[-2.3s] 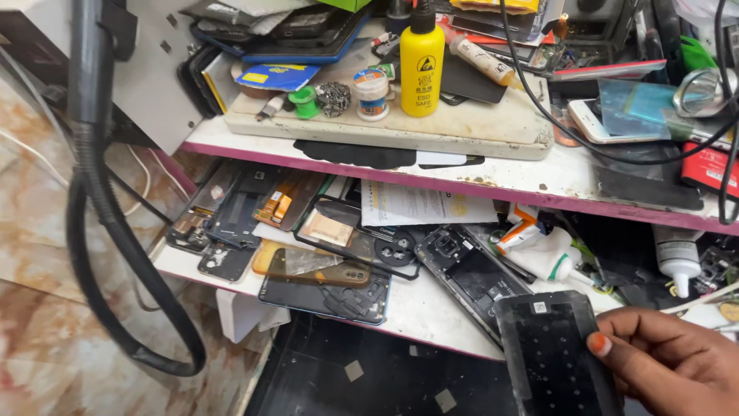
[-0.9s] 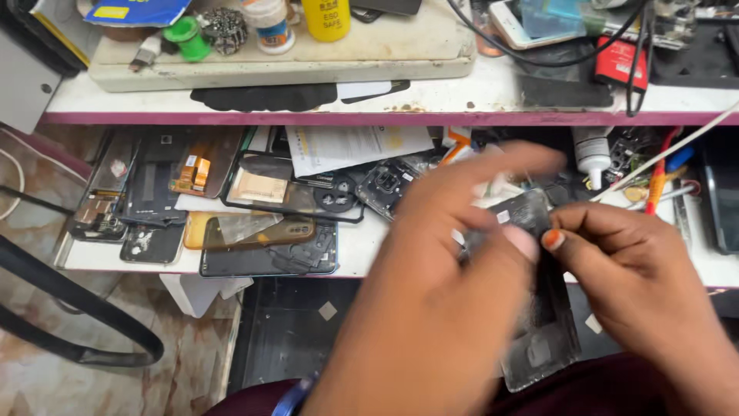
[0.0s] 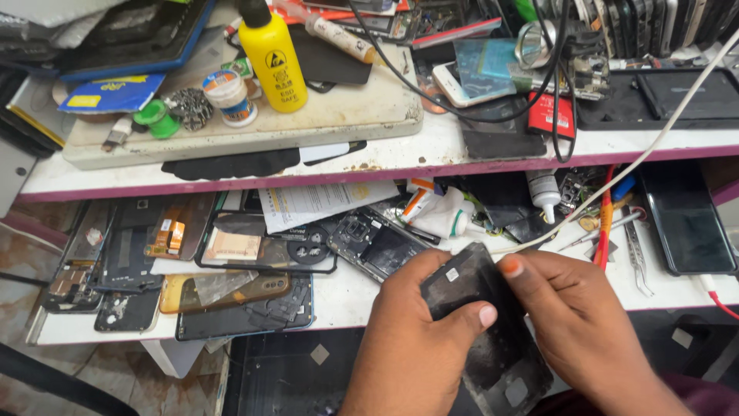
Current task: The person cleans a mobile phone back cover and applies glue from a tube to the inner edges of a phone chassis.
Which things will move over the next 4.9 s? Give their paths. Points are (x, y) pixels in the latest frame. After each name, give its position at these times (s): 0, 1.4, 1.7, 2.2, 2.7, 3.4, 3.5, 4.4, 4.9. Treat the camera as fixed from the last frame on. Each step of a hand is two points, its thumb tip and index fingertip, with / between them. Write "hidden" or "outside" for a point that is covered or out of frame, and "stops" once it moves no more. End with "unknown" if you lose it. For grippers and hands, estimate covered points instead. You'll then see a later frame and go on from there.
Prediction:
black phone back cover: (491, 337) (487, 352) (480, 346) (477, 351) (487, 353) (487, 354) (488, 351) (505, 356) (503, 359)
left hand: (492, 313)/(479, 260) (479, 321)/(461, 272) (470, 317)/(456, 282) (470, 329)/(462, 287) (487, 336)/(473, 310) (486, 325)/(475, 288) (485, 321)/(476, 286) (500, 326)/(482, 282) (503, 340)/(483, 276)
right hand: (514, 267)/(495, 284) (514, 293)/(518, 288) (541, 328)/(542, 324) (510, 315)/(503, 285) (496, 284)/(490, 280) (503, 294)/(488, 254) (503, 300)/(488, 250) (515, 279)/(507, 245) (503, 299)/(496, 252)

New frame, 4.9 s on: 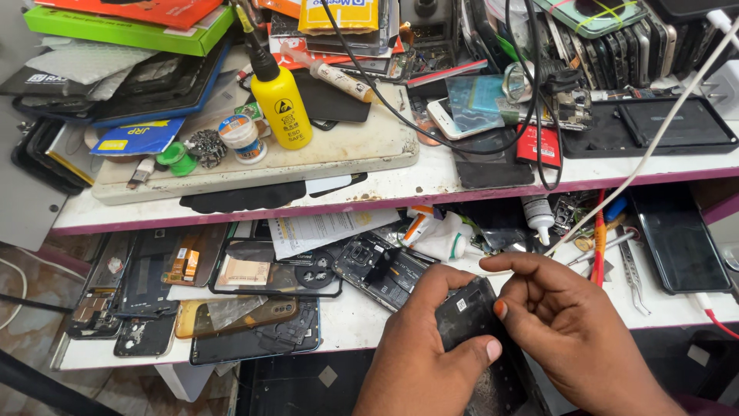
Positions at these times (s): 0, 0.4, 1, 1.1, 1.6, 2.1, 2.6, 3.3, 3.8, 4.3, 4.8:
black phone back cover: (497, 367) (511, 365) (505, 369) (502, 371) (496, 364) (500, 363) (514, 367) (501, 357) (503, 311) (516, 314) (494, 316)
left hand: (493, 348)/(476, 289) (508, 348)/(493, 290) (500, 346)/(487, 290) (502, 348)/(492, 293) (492, 314)/(484, 312) (495, 312)/(487, 305) (507, 320)/(496, 308) (496, 305)/(486, 299) (500, 322)/(493, 314) (512, 329)/(505, 320) (502, 315)/(490, 310)
right hand: (498, 312)/(490, 267) (518, 283)/(503, 256) (512, 311)/(497, 277) (513, 304)/(502, 287) (506, 308)/(495, 303) (511, 303)/(499, 298) (517, 294)/(513, 304) (511, 302)/(497, 291) (512, 311)/(505, 307) (527, 317)/(534, 322) (530, 324)/(541, 316)

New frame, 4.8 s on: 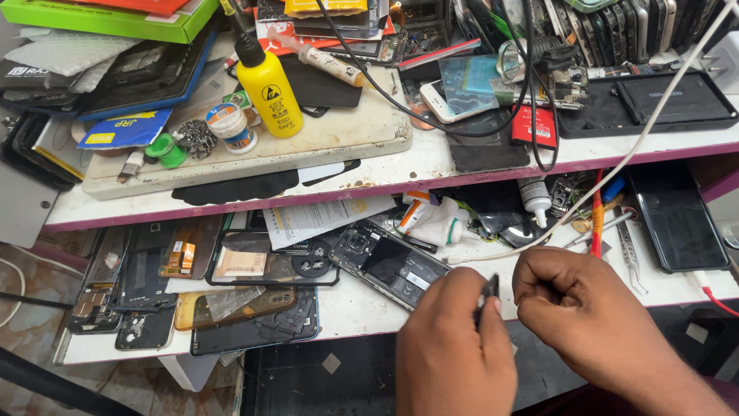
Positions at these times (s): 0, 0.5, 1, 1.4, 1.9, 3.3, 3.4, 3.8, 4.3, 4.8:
black phone back cover: (487, 303) (483, 341) (491, 347) (501, 347) (503, 348) (523, 349) (522, 350) (515, 350) stops
left hand: (495, 302)/(482, 298) (469, 288)/(459, 280) (479, 291)/(473, 289) (489, 295)/(476, 291) (488, 297)/(470, 291) (506, 312)/(484, 308) (501, 308)/(480, 302) stops
right hand: (526, 310)/(536, 301) (527, 358)/(520, 362) (505, 310)/(490, 275) (506, 290)/(499, 274) (511, 297)/(494, 270) (513, 287)/(503, 284) (509, 291)/(496, 282) (508, 295)/(495, 280) (516, 310)/(493, 281) (517, 289)/(502, 292)

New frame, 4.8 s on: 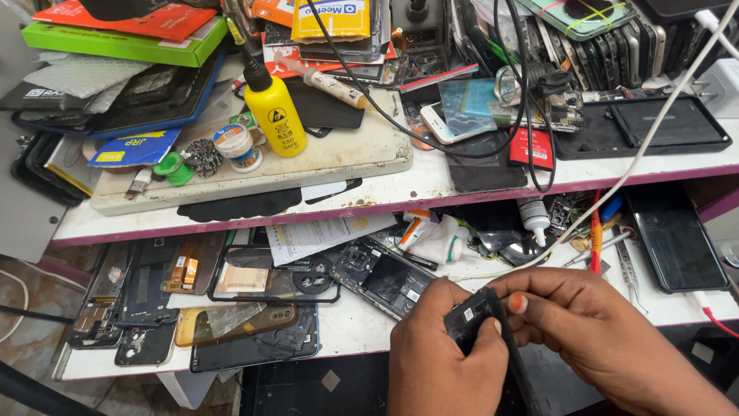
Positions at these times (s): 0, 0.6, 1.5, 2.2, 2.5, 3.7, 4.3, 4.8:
black phone back cover: (508, 367) (487, 335) (491, 362) (458, 347) (455, 347) (474, 335) (471, 331) (461, 326)
left hand: (493, 323)/(472, 318) (497, 334)/(479, 321) (477, 315)/(456, 306) (419, 283)/(415, 279) (419, 284)/(414, 283) (464, 296)/(468, 287) (463, 293)/(475, 291) (457, 290)/(464, 283)
right hand: (512, 305)/(498, 307) (504, 320)/(499, 328) (527, 377)/(546, 384) (538, 363)/(529, 362) (542, 336)/(528, 336) (495, 303)/(482, 295) (495, 301)/(488, 314) (481, 312)/(462, 310)

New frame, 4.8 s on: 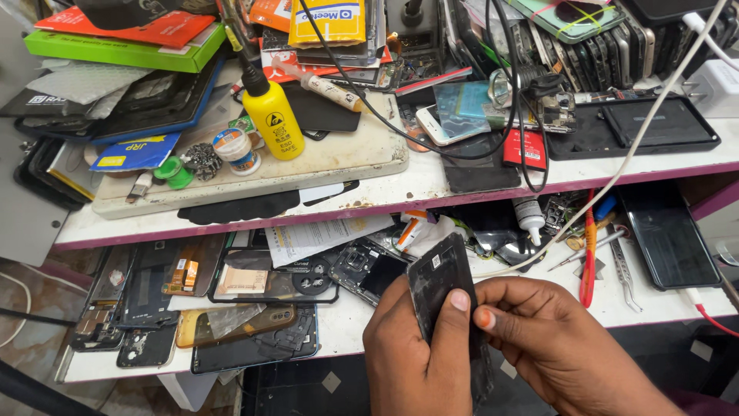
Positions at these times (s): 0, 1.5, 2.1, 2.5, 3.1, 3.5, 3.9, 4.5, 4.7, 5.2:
black phone back cover: (460, 324) (467, 312) (458, 322) (434, 320) (462, 329) (454, 324) (463, 323) (452, 321) (461, 324) (459, 319)
left hand: (455, 288)/(463, 281) (474, 310)/(469, 288) (456, 301)/(458, 290) (422, 277)/(423, 273) (457, 290)/(457, 284) (447, 284)/(456, 276) (458, 290)/(463, 281) (449, 288)/(459, 286) (459, 290)/(464, 287) (462, 293)/(462, 291)
right hand: (479, 310)/(461, 309) (479, 318)/(494, 318) (489, 325)/(495, 307) (507, 334)/(511, 329) (476, 307)/(468, 316) (484, 310)/(470, 301) (494, 301)/(480, 306) (490, 309)/(470, 307) (483, 307)/(481, 316) (478, 315)/(475, 318)

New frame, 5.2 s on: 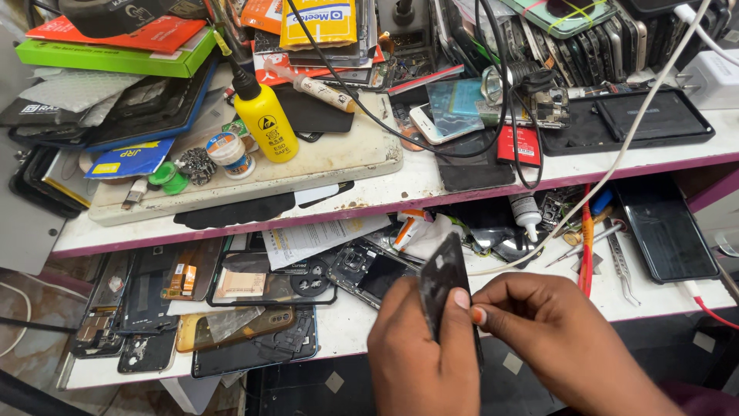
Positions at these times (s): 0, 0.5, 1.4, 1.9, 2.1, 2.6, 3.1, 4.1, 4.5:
black phone back cover: (455, 318) (450, 319) (408, 314) (447, 319) (446, 319) (454, 322) (456, 321) (445, 320) (469, 309)
left hand: (456, 292)/(456, 289) (449, 296)/(451, 297) (402, 271)/(407, 253) (438, 286)/(436, 273) (436, 283)/(440, 268) (445, 286)/(446, 273) (444, 285)/(446, 271) (444, 288)/(450, 278) (476, 304)/(472, 289)
right hand: (474, 314)/(472, 316) (482, 322)/(488, 319) (519, 353)/(530, 356) (476, 301)/(468, 308) (481, 304)/(469, 300) (484, 302)/(480, 312) (480, 299)/(470, 304) (482, 321)/(473, 322) (492, 322)/(495, 318)

